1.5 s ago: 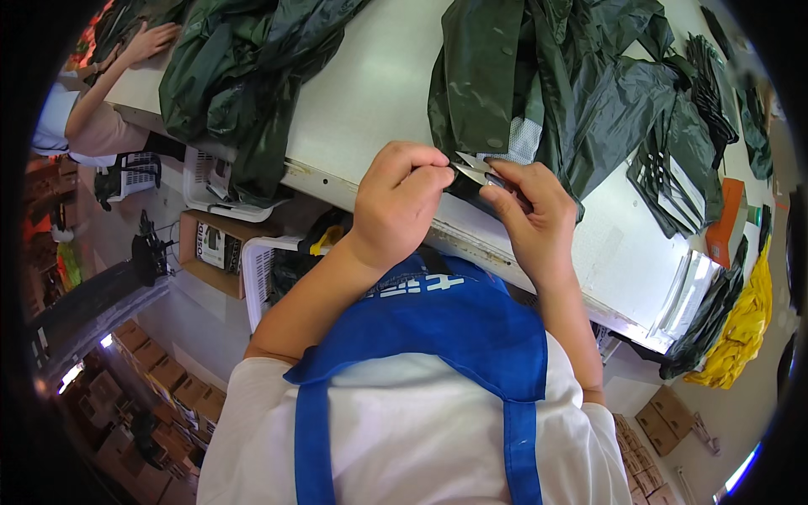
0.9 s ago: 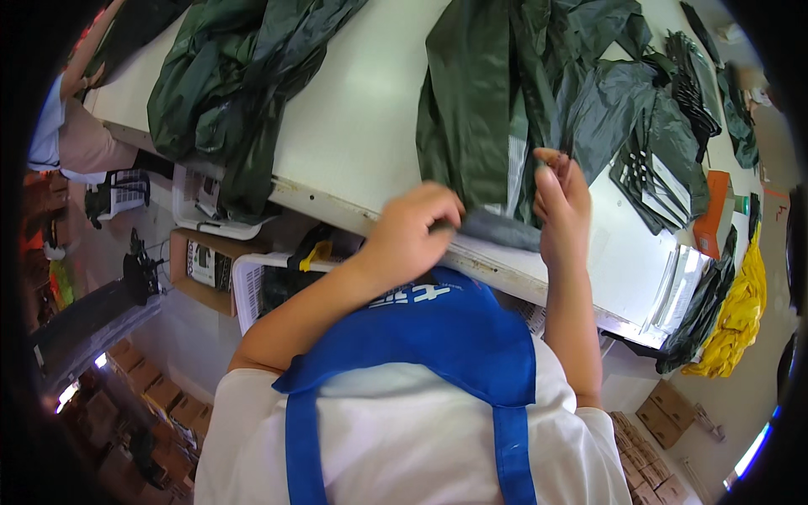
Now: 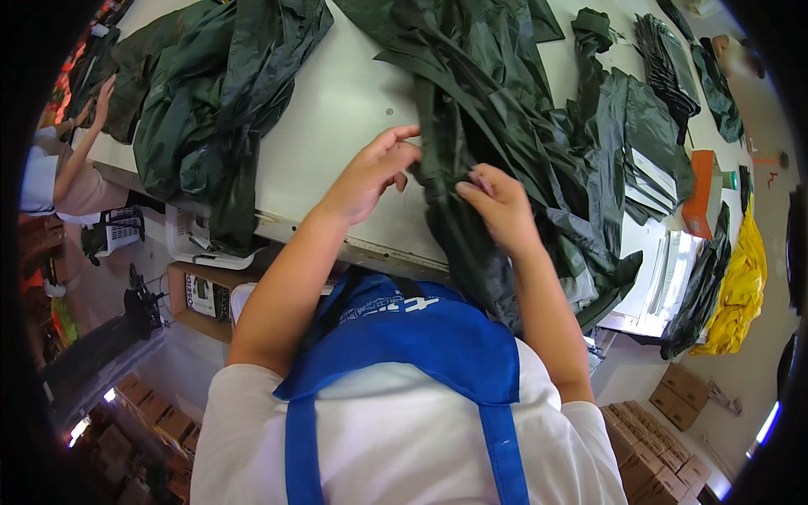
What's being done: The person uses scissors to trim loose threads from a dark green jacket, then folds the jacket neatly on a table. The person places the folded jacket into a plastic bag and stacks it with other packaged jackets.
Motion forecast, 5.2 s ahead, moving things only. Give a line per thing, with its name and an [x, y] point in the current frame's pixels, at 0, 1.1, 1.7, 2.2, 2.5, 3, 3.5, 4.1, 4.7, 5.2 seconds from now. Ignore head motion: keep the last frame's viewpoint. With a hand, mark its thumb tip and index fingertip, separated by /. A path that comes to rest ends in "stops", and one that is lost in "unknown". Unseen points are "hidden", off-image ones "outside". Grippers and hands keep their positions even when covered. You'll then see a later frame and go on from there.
dark green jacket: [499, 139] [491, 170] [484, 176] [480, 167] [494, 172] [488, 180] [457, 164] [443, 161] [421, 167] [421, 158]
small thread scissors: [478, 182] [531, 272] [542, 219] [541, 237] [603, 217] [588, 216] [528, 192] [532, 164] [442, 152] [558, 217]
left hand: [413, 167]/[416, 130] [463, 248]/[490, 231] [469, 256]/[492, 247] [467, 260]/[476, 247] [442, 251]/[447, 242] [459, 282]/[474, 283] [375, 175]/[387, 147] [375, 175]/[398, 158] [351, 177]/[400, 177] [342, 177]/[369, 157]
right hand: [465, 188]/[468, 177] [518, 253]/[515, 249] [538, 233]/[546, 212] [530, 238]/[513, 223] [576, 215]/[570, 208] [578, 216]/[574, 198] [519, 195]/[509, 189] [521, 171]/[510, 161] [450, 176]/[425, 163] [534, 193]/[532, 192]

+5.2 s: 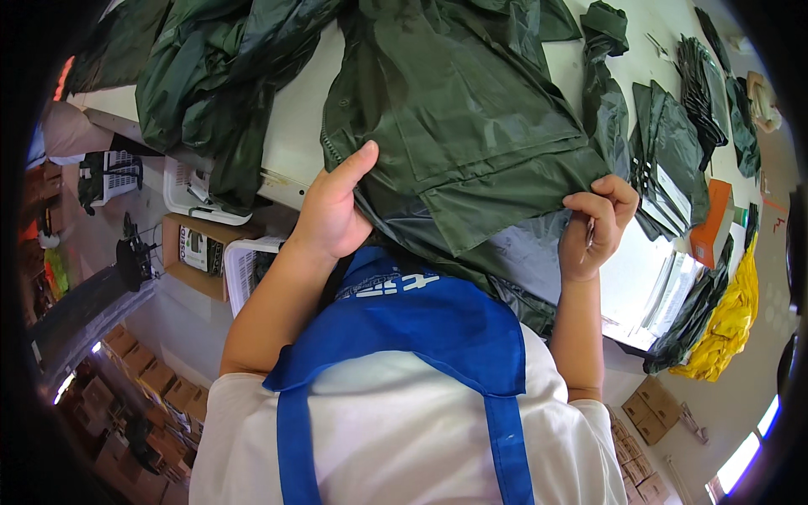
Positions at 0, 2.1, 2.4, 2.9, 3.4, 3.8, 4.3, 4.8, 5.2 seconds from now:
dark green jacket: [461, 139] [446, 149] [454, 142] [461, 115] [503, 132] [516, 143] [521, 145] [524, 156] [523, 167]
small thread scissors: [590, 229] [499, 209] [600, 158] [610, 98] [653, 253] [685, 218] [697, 227] [633, 236] [593, 264]
left hand: [370, 146]/[401, 127] [439, 198]/[439, 147] [436, 200]/[434, 149] [337, 162]/[296, 123] [504, 148]/[538, 122] [486, 151]/[501, 100] [531, 201]/[549, 206] [529, 219]/[548, 215] [524, 222]/[544, 220]
right hand: [570, 198]/[570, 198] [499, 227]/[509, 194] [577, 154]/[579, 133] [593, 106]/[587, 101] [645, 234]/[624, 225] [673, 204]/[657, 172] [664, 208]/[674, 173] [600, 245]/[587, 233] [577, 283]/[598, 243]

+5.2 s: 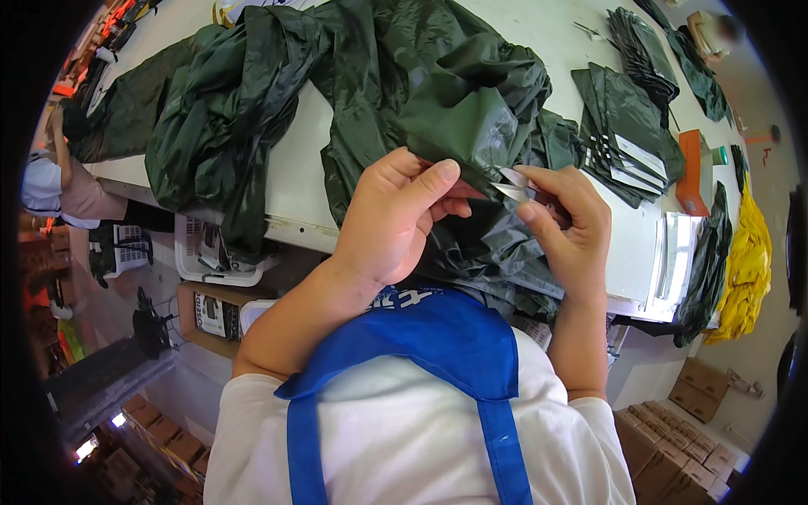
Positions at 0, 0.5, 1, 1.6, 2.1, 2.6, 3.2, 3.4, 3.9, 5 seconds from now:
dark green jacket: [429, 126] [439, 131] [436, 125] [437, 130] [443, 132] [444, 90] [437, 95] [437, 92] [432, 98] [425, 116]
small thread scissors: [526, 191] [522, 195] [535, 196] [544, 167] [551, 145] [598, 144] [532, 215] [610, 185] [548, 221] [534, 202]
left hand: [444, 163]/[461, 160] [456, 175]/[469, 164] [434, 152]/[460, 158] [416, 156]/[456, 144] [425, 151]/[417, 122] [460, 212]/[470, 190] [472, 218]/[483, 193] [467, 220]/[480, 199] [475, 226]/[487, 200] [465, 249]/[470, 159]
right hand: [518, 209]/[526, 175] [508, 209]/[518, 184] [516, 214]/[537, 170] [579, 160]/[551, 142] [528, 158]/[506, 143] [584, 162]/[575, 136] [542, 231]/[551, 198] [574, 202]/[589, 168] [542, 240]/[564, 202] [503, 215]/[503, 163]

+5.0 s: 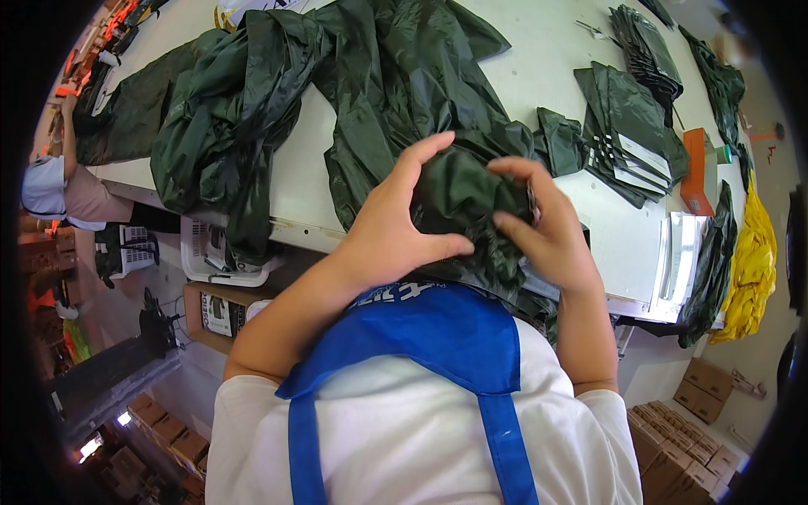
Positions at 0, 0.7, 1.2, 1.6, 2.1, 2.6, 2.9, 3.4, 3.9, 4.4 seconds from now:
dark green jacket: [423, 120] [424, 119] [442, 162] [460, 157] [469, 99] [486, 122] [496, 115] [482, 132] [524, 181] [491, 169]
small thread scissors: [533, 205] [535, 168] [696, 107] [582, 122] [560, 174] [586, 224] [637, 238] [604, 199] [668, 205] [695, 76]
left hand: [463, 251]/[467, 162] [464, 215]/[492, 196] [367, 134]/[361, 108] [383, 150]/[367, 105] [504, 104]/[519, 127] [542, 140]/[559, 144] [524, 134]/[544, 137] [539, 233]/[574, 215] [540, 152]/[563, 144] [499, 48]/outside
right hand: [501, 217]/[501, 166] [508, 166]/[535, 170] [697, 79]/[683, 76] [603, 105]/[587, 99] [550, 167]/[550, 141] [571, 216]/[574, 191] [622, 215]/[607, 194] [576, 196]/[589, 184] [627, 199]/[644, 209] [693, 72]/[674, 60]

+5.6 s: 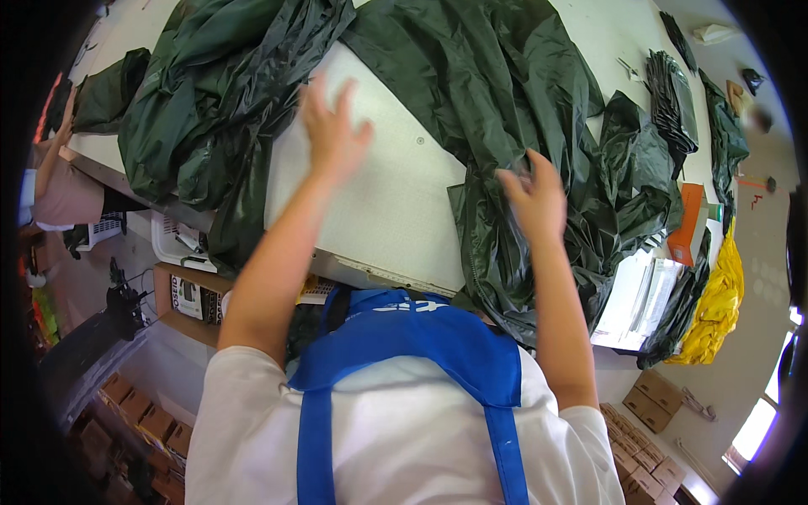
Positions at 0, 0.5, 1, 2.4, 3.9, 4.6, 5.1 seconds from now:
dark green jacket: [511, 133] [540, 182] [593, 199] [594, 207] [561, 188] [553, 195] [559, 201]
small thread scissors: [523, 175] [623, 175] [656, 218] [772, 224] [513, 229] [492, 226] [523, 234]
left hand: [361, 122]/[343, 80] [508, 66]/[470, 44] [617, 226]/[611, 214] [494, 197]/[475, 159] [447, 168]/[446, 127] [497, 189]/[496, 189] [499, 196]/[495, 194]
right hand: [520, 172]/[533, 161] [617, 172]/[603, 154] [650, 211]/[638, 195] [767, 226]/[775, 219] [499, 242]/[494, 232] [477, 238]/[473, 231] [506, 239]/[498, 233]

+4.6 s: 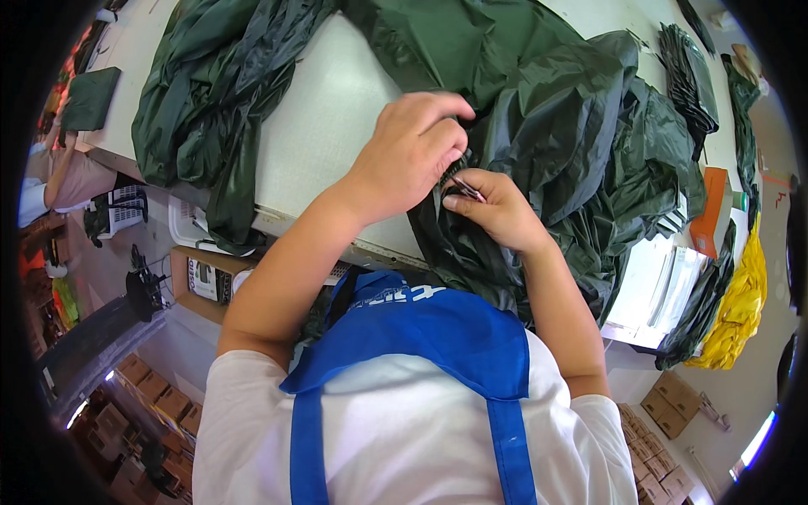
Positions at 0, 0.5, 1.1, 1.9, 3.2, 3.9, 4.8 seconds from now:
dark green jacket: [530, 151] [535, 155] [539, 142] [482, 178] [515, 166] [503, 165] [500, 145]
small thread scissors: [466, 189] [497, 196] [538, 187] hidden hidden [590, 276] [419, 60]
left hand: [459, 144]/[457, 143] [458, 150]/[455, 148] [483, 185]/[489, 180] [260, 155]/[275, 119] [272, 4]/outside [279, 18]/outside [321, 32]/outside
right hand: [448, 202]/[446, 196] [476, 201]/[468, 194] [512, 188]/[528, 170] [620, 268]/[618, 270] [603, 287]/[619, 289] [575, 269]/[585, 261] [391, 70]/[395, 100]

